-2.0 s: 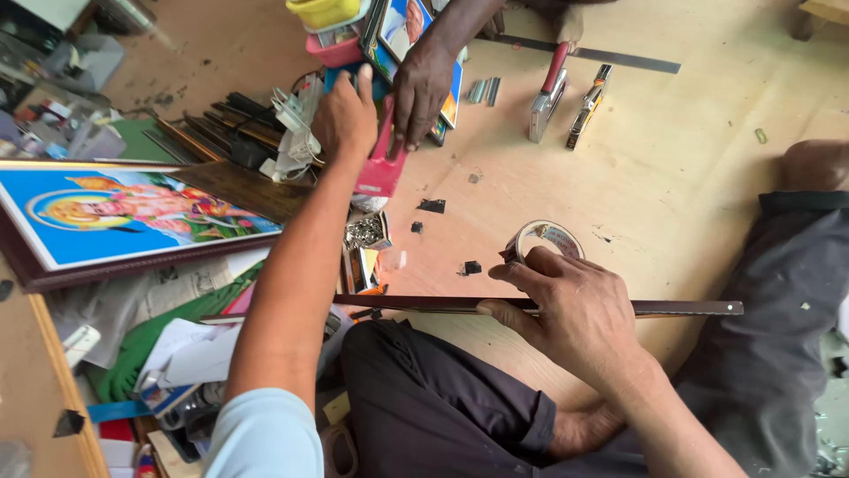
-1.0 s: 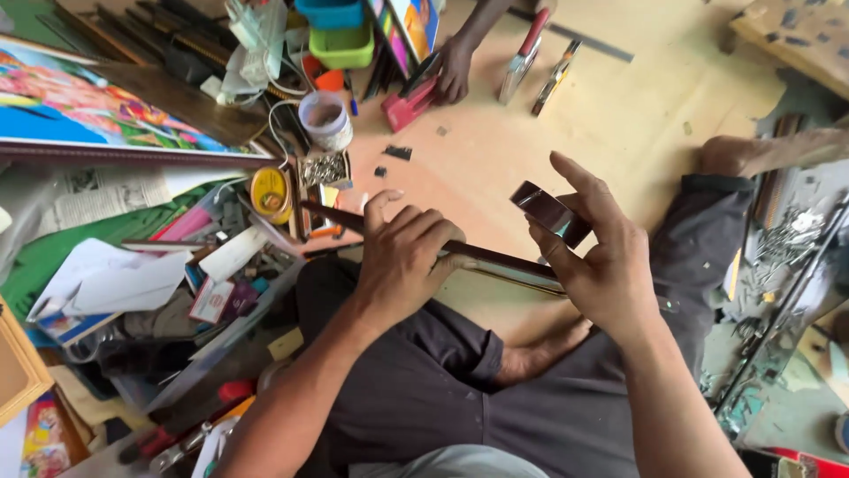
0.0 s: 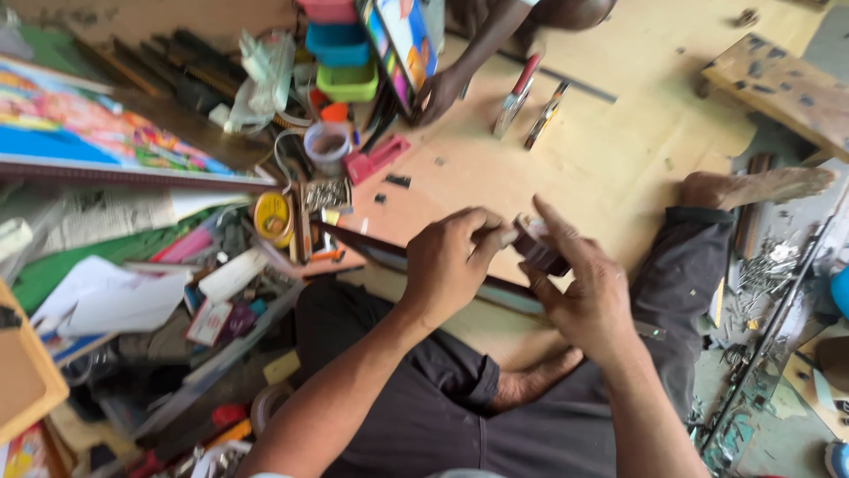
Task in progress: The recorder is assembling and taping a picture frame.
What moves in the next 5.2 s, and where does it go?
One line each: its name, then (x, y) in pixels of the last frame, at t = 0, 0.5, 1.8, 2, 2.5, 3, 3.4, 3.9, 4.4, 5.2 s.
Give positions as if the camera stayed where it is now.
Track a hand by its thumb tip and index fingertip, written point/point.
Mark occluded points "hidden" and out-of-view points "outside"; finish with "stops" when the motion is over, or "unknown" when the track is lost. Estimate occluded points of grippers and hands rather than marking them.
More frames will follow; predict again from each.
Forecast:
dark-framed portrait picture with blue background: (494, 289) (494, 289) (459, 270) (461, 269) (449, 271) (450, 270) (449, 271) (405, 258) (405, 258) (482, 269)
roll of maroon tape: (541, 247) (524, 253) (475, 269) (476, 262) (454, 246) (450, 237) (443, 246) (441, 250) (440, 253) (728, 298)
left hand: (516, 235)/(502, 230) (483, 221)/(470, 217) (312, 193)/(307, 198) (314, 195)/(307, 199) (315, 195)/(310, 199) (309, 199)/(332, 195) (323, 202)/(336, 204) (394, 218)/(291, 199) (298, 209)/(202, 206) (395, 233)/(401, 209)
right hand: (524, 274)/(541, 199) (514, 277)/(534, 221) (460, 249)/(458, 227) (460, 243)/(458, 228) (441, 237)/(453, 236) (439, 235)/(449, 233) (426, 238)/(444, 239) (437, 243)/(453, 241) (430, 242)/(445, 245) (663, 283)/(657, 264)

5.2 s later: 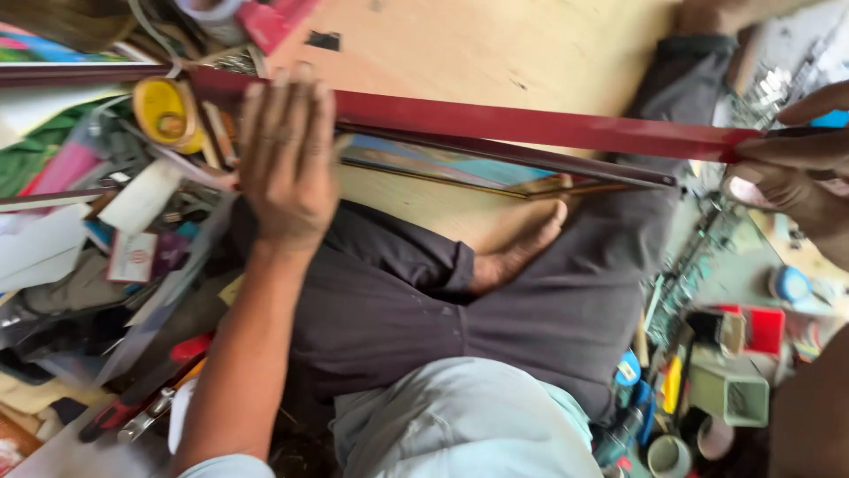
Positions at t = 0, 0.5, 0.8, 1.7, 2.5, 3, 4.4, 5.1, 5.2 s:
dark-framed portrait picture with blue background: (444, 159) (460, 143) (455, 141) (451, 137) (458, 144) (441, 147) (437, 143) (422, 150) (420, 151)
roll of maroon tape: (776, 166) (746, 173) (745, 172) (713, 160) (692, 182) (675, 191) (713, 170) stops
left hand: (322, 119)/(321, 82) (340, 135)/(309, 83) (342, 134)/(305, 79) (664, 175)/(705, 133) (232, 75)/(149, 40) (238, 60)/(241, 84) (257, 72)/(261, 85) (252, 68)/(258, 94) (249, 71)/(255, 97)
right hand: (683, 151)/(678, 127) (675, 176)/(689, 153) (669, 178)/(682, 153) (669, 155)/(707, 135) (698, 168)/(697, 132) (646, 157)/(642, 147) (580, 143)/(584, 121) (512, 140)/(513, 124) (510, 141)/(511, 130)

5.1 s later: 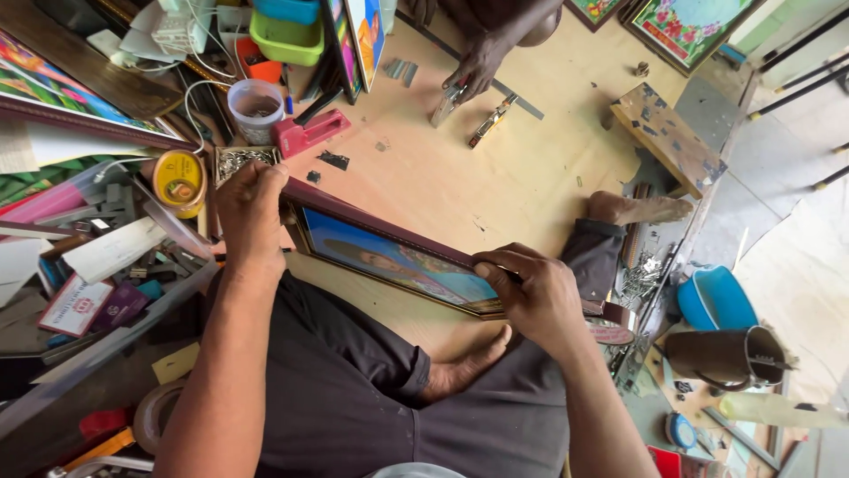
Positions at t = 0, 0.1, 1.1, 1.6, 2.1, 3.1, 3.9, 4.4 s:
dark-framed portrait picture with blue background: (411, 263) (410, 264) (406, 260) (417, 253) (445, 263) (447, 271) (457, 269) (403, 236)
left hand: (280, 168)/(278, 188) (277, 170)/(275, 189) (275, 153)/(274, 181) (278, 154)/(295, 170) (291, 164)/(325, 171) (285, 160)/(313, 138) (275, 153)/(301, 173) (220, 129)/(212, 116)
right hand: (477, 271)/(479, 260) (476, 272)/(476, 264) (424, 251)/(432, 247) (395, 219)/(402, 215) (374, 215)/(373, 208) (318, 189)/(310, 175) (326, 205)/(308, 158) (422, 239)/(427, 191)

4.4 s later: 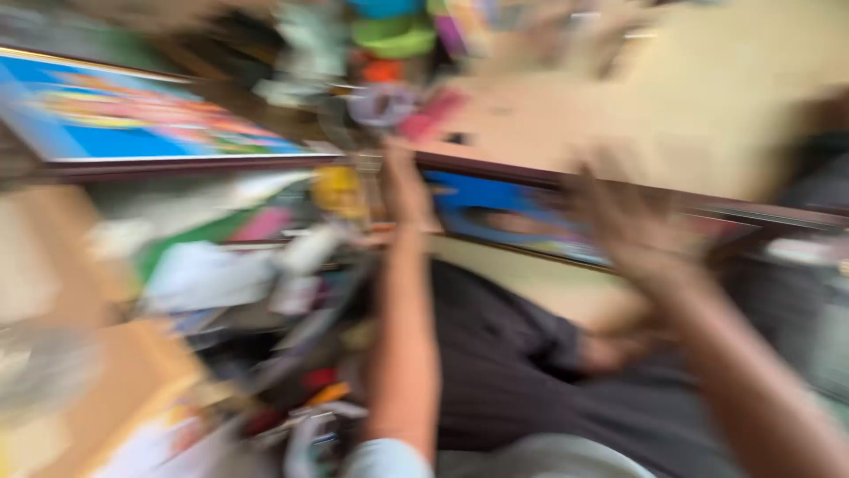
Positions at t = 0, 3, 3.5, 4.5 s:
dark-framed portrait picture with blue background: (570, 219) hidden (626, 267) (666, 215)
roll of maroon tape: (807, 246) hidden outside outside
left hand: (403, 148)/(396, 139) outside/(12, 36) (627, 274)/(619, 224) (588, 186)/(559, 174)

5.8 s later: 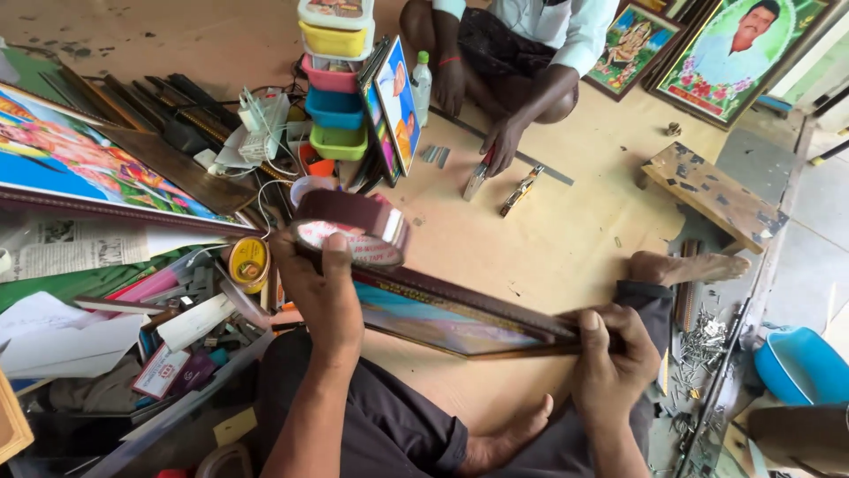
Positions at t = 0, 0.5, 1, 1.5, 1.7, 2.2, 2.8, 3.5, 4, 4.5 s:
dark-framed portrait picture with blue background: (444, 316) (475, 331) (464, 339) (468, 332) (472, 332) (471, 338) (473, 340) (513, 332) (528, 328) (526, 329)
roll of maroon tape: (350, 230) (384, 234) (389, 229) (493, 283) (503, 295) hidden hidden (567, 283) (719, 386) (720, 379)
left hand: (336, 240)/(315, 229) (368, 245)/(352, 240) (381, 240)/(363, 236) (368, 250)/(379, 248) (362, 258)/(387, 247) (364, 258)/(391, 248) (387, 241)/(402, 254) (473, 293)/(456, 243) (471, 295)/(457, 253) (470, 294)/(465, 257)
right hand: (588, 318)/(582, 326) (637, 311)/(631, 285) (387, 236)/(389, 190) (490, 261)/(474, 247) (481, 273)/(472, 264) (485, 293)/(460, 274) (478, 284)/(447, 270) (544, 287)/(537, 275) (687, 387)/(685, 364) (677, 378)/(685, 359)

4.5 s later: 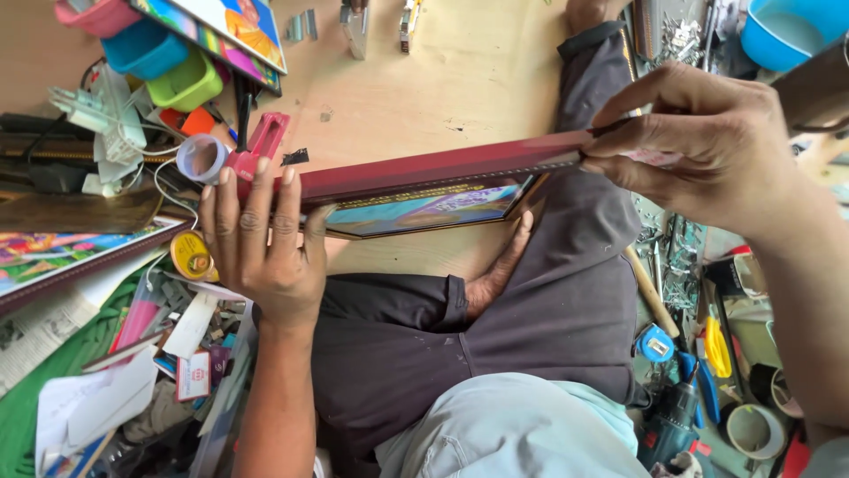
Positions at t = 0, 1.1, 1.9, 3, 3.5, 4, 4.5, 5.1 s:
dark-framed portrait picture with blue background: (418, 202) (379, 196) (386, 192) (372, 183) (370, 187) (396, 191) (398, 169) (390, 194)
roll of maroon tape: (639, 143) (633, 126) (663, 129) (619, 136) (622, 119) (628, 143) (657, 141) (615, 169)
left hand: (336, 202)/(294, 170) (524, 165)/(540, 115) (529, 174)/(552, 129) (522, 168)/(568, 126) (525, 161)/(572, 110) (438, 175)/(413, 120) (237, 152)/(234, 138) (258, 150)/(257, 179)
right hand: (592, 168)/(590, 142) (602, 134)/(603, 93) (620, 152)/(627, 118) (581, 150)/(589, 125) (571, 136)/(605, 97) (585, 117)/(579, 106) (619, 109)/(611, 97) (551, 145)/(555, 127)

